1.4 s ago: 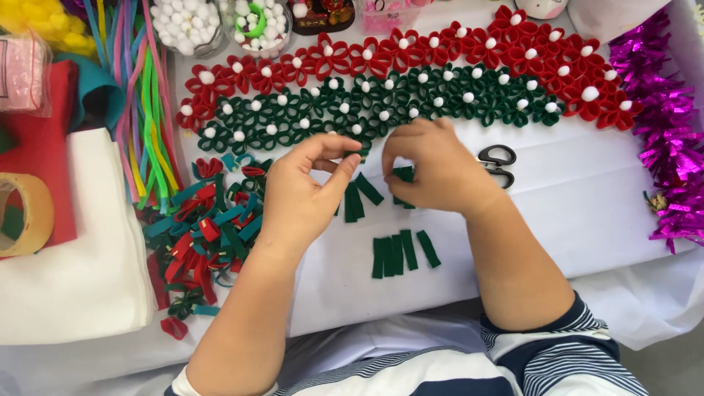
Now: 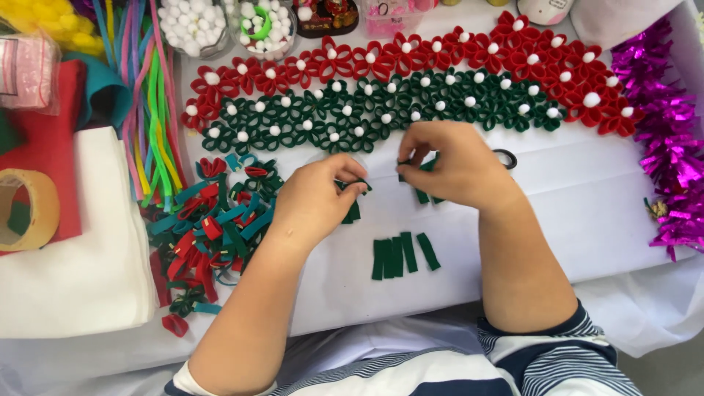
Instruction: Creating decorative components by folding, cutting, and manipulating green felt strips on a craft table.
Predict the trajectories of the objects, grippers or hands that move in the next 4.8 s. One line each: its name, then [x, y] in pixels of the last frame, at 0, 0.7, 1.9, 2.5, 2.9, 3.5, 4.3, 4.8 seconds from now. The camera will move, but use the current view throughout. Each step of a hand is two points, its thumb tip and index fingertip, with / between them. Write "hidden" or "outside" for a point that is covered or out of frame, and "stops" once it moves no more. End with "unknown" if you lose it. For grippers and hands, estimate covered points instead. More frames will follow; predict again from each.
green felt strip: [355, 184] [390, 170] [386, 164] [388, 168] [389, 160] [389, 162] [363, 154] [377, 171]
small folded green felt loop: [404, 168] hidden hidden [380, 186] [380, 186] [380, 186] [380, 186] hidden
small piece of tape: hidden hidden hidden hidden hidden hidden [380, 166] [396, 171]
left hand: [358, 189]/[360, 173] [397, 185]/[394, 153] [388, 171]/[385, 156] [390, 172]/[388, 161] [390, 167]/[387, 158] [387, 168]/[385, 159] [362, 162]/[361, 143] [381, 177]/[381, 160]
right hand: [403, 173]/[399, 162] [393, 169]/[405, 140] [391, 169]/[419, 158] [631, 73]/[634, 79] outside outside [397, 166]/[398, 165] [389, 180]/[404, 170]

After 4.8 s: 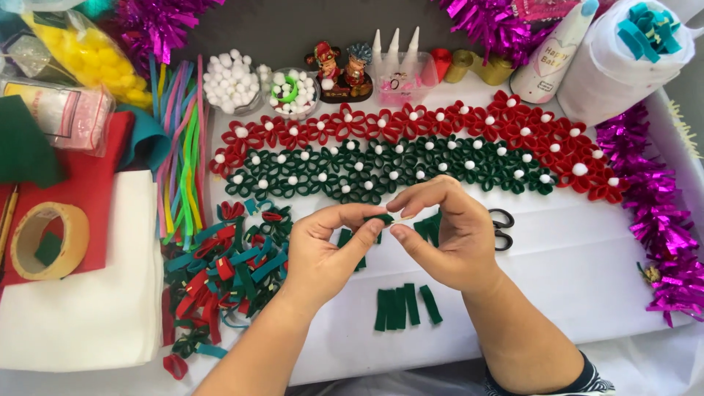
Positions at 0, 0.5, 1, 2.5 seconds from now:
left hand: [383, 223]/[383, 209] [385, 225]/[384, 212] [387, 228]/[385, 214] [392, 243]/[390, 241]
right hand: [390, 225]/[403, 217] [398, 225]/[408, 218] [396, 221]/[403, 224] [395, 236]/[399, 236]

